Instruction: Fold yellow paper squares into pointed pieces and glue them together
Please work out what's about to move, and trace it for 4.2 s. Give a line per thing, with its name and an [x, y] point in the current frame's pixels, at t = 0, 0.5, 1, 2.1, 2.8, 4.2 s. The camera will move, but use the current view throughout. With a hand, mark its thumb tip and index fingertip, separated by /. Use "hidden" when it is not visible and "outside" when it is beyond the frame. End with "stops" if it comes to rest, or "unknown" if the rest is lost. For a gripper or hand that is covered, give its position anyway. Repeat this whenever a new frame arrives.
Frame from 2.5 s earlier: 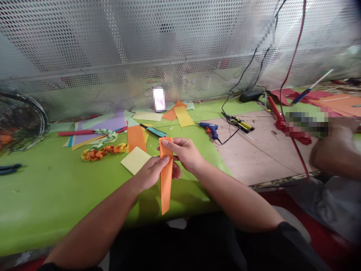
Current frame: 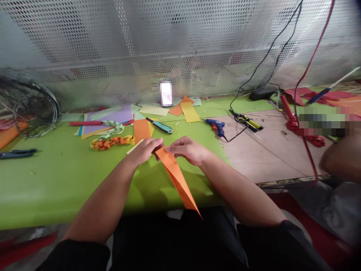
long orange paper strip: [176, 175] [170, 163] hidden [162, 127] [161, 134] [172, 160]
left hand: [163, 140]/[163, 153] [156, 138]/[145, 146] unknown
right hand: [165, 150]/[169, 154] [162, 151]/[169, 156] [184, 159]/[188, 163] [181, 126]/[180, 128] [191, 137]/[186, 132] [163, 144]/[163, 146]

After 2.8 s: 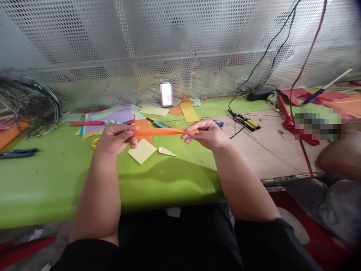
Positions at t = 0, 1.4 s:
long orange paper strip: [162, 132] [173, 157]
left hand: [132, 133]/[135, 128] [163, 138]/[165, 133]
right hand: [192, 135]/[186, 130] [165, 142]/[164, 144]

